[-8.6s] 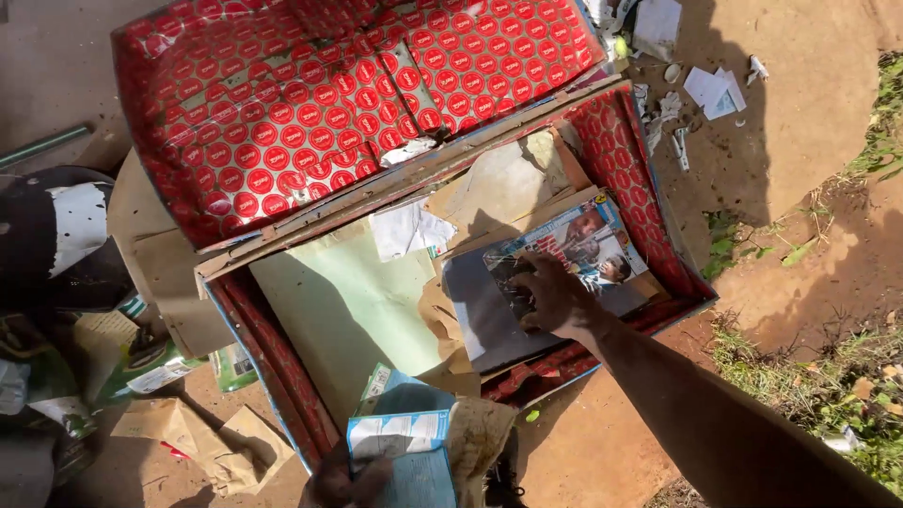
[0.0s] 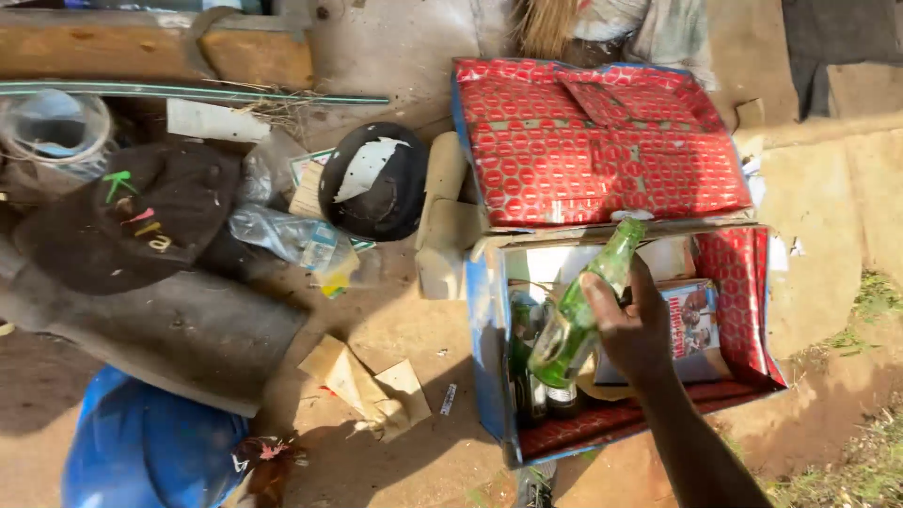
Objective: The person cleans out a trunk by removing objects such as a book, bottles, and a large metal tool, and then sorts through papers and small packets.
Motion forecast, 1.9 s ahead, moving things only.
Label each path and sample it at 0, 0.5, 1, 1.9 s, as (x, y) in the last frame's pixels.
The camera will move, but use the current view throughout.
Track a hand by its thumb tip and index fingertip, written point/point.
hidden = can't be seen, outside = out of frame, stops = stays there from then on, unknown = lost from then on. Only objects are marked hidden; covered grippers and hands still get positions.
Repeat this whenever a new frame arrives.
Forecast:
green glass bottle: (583, 306) (602, 354) (569, 378) (569, 378)
right hand: (579, 279)/(601, 257) (583, 330)/(593, 320) (453, 378)/(446, 354) unknown

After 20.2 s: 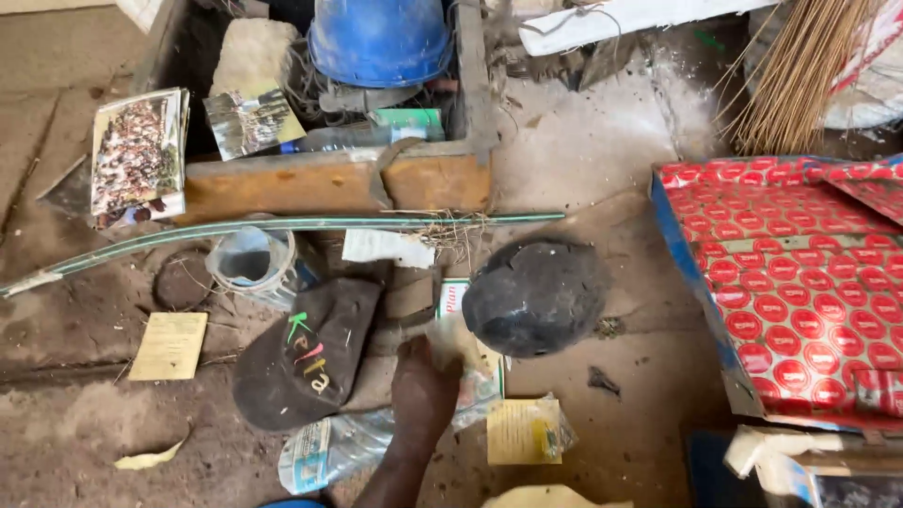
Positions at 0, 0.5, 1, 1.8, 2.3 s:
green and white leaflet with a yellow note card: (466, 346) (490, 374) (415, 358) (497, 414) (507, 418)
large tan envelope: hidden hidden (519, 472) (554, 443) (564, 448)
left hand: (456, 360)/(429, 340) (473, 343)/(468, 338) (393, 350)/(389, 342) (465, 402)/(476, 376) (480, 405)/(475, 370)

